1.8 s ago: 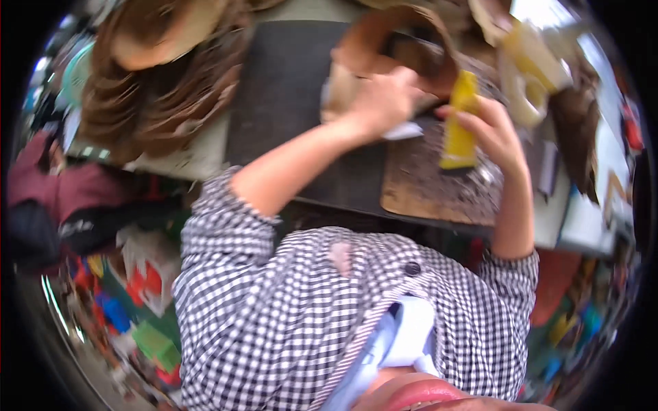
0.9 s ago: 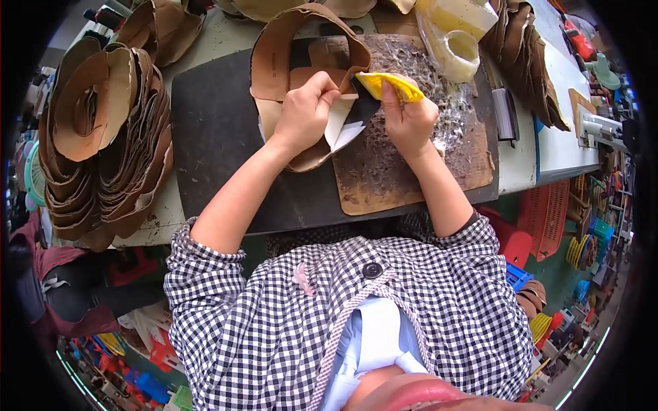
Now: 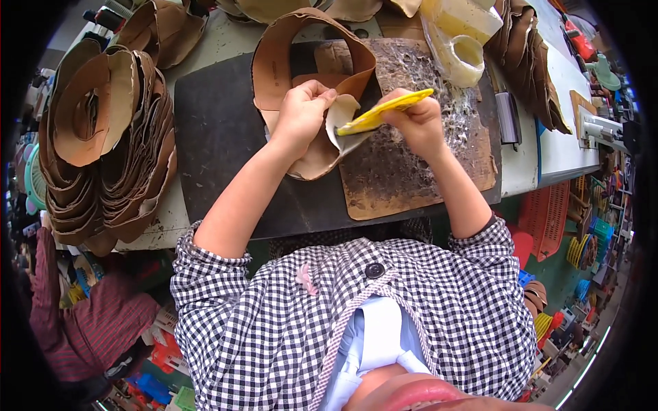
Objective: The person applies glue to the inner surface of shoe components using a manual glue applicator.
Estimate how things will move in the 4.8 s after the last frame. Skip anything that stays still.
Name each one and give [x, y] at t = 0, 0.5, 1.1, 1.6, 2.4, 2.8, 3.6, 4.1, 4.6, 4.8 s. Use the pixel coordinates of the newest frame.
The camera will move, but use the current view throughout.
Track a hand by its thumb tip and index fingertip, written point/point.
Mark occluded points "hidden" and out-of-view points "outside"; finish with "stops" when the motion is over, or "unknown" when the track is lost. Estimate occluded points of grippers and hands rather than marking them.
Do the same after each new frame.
yellow glue brush: [382, 112] [388, 127] [458, 98] [442, 115] [456, 131] [448, 130] [398, 132] [379, 131] [492, 63] [490, 59]
brown leather shoe upper: [315, 90] [314, 97] [318, 101] outside outside stops
brown leather shoe upper: [95, 107] [95, 107] [95, 107] [95, 107] [107, 105] [256, 93] [302, 105] [295, 103] [302, 92] [304, 99]
left hand: [332, 91]/[335, 99] [331, 90]/[330, 96] [312, 38]/outside outside [114, 146]/[120, 122] [313, 112]/[306, 110] [350, 133]/[343, 133] [315, 100]/[311, 105] [319, 104]/[310, 113] [318, 109]/[308, 121]
right hand: [379, 116]/[377, 111] [381, 128]/[380, 123] [455, 93]/[457, 93] [455, 110]/[453, 108] [471, 133]/[467, 129] [467, 131]/[460, 126] [409, 123]/[398, 117] [375, 117]/[361, 112] [493, 59]/[496, 64] [493, 53]/[490, 51]

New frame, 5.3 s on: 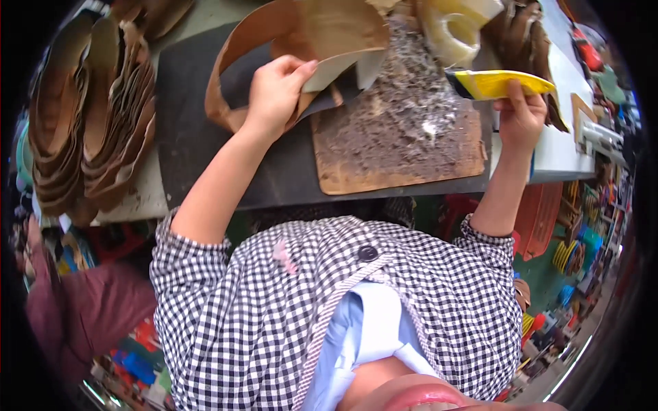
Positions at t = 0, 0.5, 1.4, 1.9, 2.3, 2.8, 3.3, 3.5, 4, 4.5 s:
yellow glue brush: [499, 84] [386, 78] [383, 85] [390, 84] [398, 69] [401, 63] [423, 48] [513, 59] [497, 56] [378, 101]
brown leather shoe upper: [296, 60] [299, 58] [314, 44] [307, 50] [310, 48] [305, 54] [304, 47] [295, 35] [260, 82] [274, 73]
left hand: [312, 61]/[312, 73] [319, 55]/[320, 64] [329, 50]/[331, 59] [322, 54]/[327, 63] [331, 57]/[325, 68] [387, 163]/[400, 142] [338, 86]/[347, 53] [317, 54]/[314, 51] [290, 94]/[286, 71] [318, 84]/[309, 84]
right hand: [514, 84]/[509, 78] [386, 79]/[384, 69] [384, 81]/[380, 70] [390, 84]/[387, 74] [399, 70]/[397, 64] [394, 65]/[399, 60] [420, 49]/[428, 44] [512, 50]/[512, 52] [499, 55]/[499, 53] [379, 95]/[365, 88]

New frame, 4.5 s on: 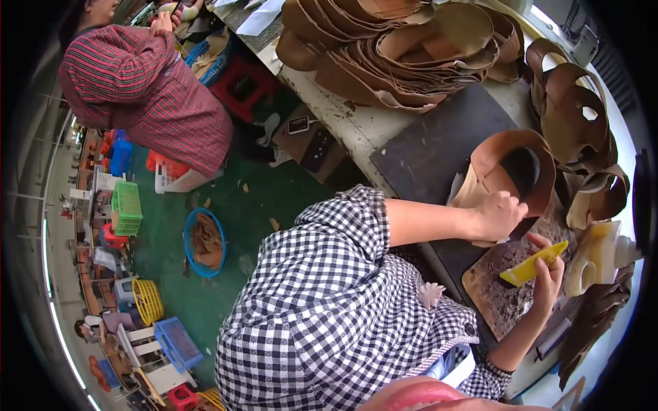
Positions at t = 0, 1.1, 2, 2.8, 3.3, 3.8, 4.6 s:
yellow glue brush: [533, 264] [594, 302] [571, 300] [542, 252] [548, 246] [539, 256] [563, 296]
brown leather shoe upper: [506, 185] [513, 195] [510, 193] [513, 193] [511, 196] [509, 196] [498, 198]
left hand: [517, 220]/[513, 214] [522, 222]/[520, 218] [522, 210]/[518, 209] [521, 216]/[521, 215] [519, 215]/[518, 217] [522, 213]/[520, 216] [531, 154]/[535, 139]
right hand: [538, 262]/[533, 251] [597, 300]/[596, 301] [579, 303]/[576, 298] [540, 250]/[544, 247] [549, 244]/[547, 242] [536, 254]/[541, 253] [570, 302]/[572, 299]

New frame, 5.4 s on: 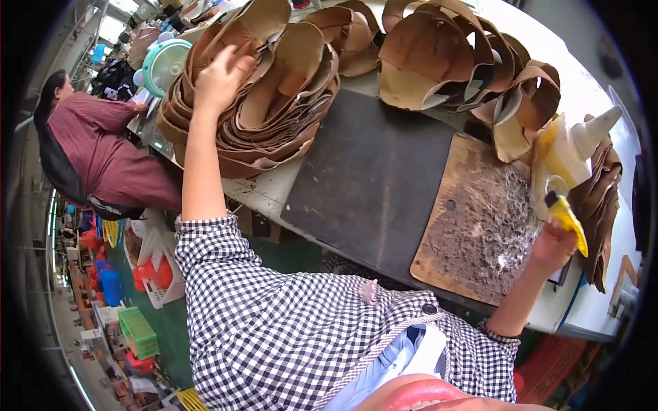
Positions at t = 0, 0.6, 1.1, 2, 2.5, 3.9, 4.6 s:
yellow glue brush: [566, 221] [560, 244] [555, 231] [564, 340] [467, 221] [472, 214] [460, 231]
brown leather shoe upper: [239, 43] [245, 44] [268, 52] [441, 176] [436, 170] [445, 167] [446, 171]
left hand: [250, 58]/[230, 46] [262, 70]/[241, 50] [272, 85]/[284, 62] [441, 221]/[449, 206] [439, 179]/[432, 180] [449, 178]/[450, 185] [451, 184]/[446, 187]
right hand: [574, 242]/[574, 223] [568, 266]/[572, 253] [562, 252]/[563, 245] [577, 330]/[570, 334] [466, 213]/[458, 201] [473, 217]/[476, 207] [463, 230]/[463, 224]

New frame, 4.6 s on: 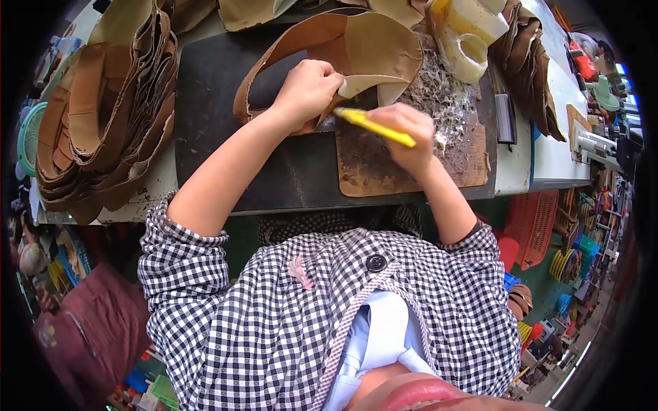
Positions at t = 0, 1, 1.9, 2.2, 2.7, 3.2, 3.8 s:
yellow glue brush: [374, 126] [507, 67] [394, 118] [422, 81] [400, 104] [408, 111] [396, 96]
brown leather shoe upper: [327, 68] [386, 43] [313, 98] stops
left hand: [339, 80]/[336, 86] [345, 60]/[371, 45] [347, 102]/[340, 100] [344, 97]/[337, 101] [346, 101]/[344, 103] [350, 110]/[353, 108] [346, 105]/[344, 105]
right hand: [378, 124]/[374, 117] [507, 67]/[507, 64] [388, 115]/[376, 110] [424, 64]/[409, 63] [392, 103]/[396, 95] [398, 109]/[403, 103] [392, 97]/[390, 93]

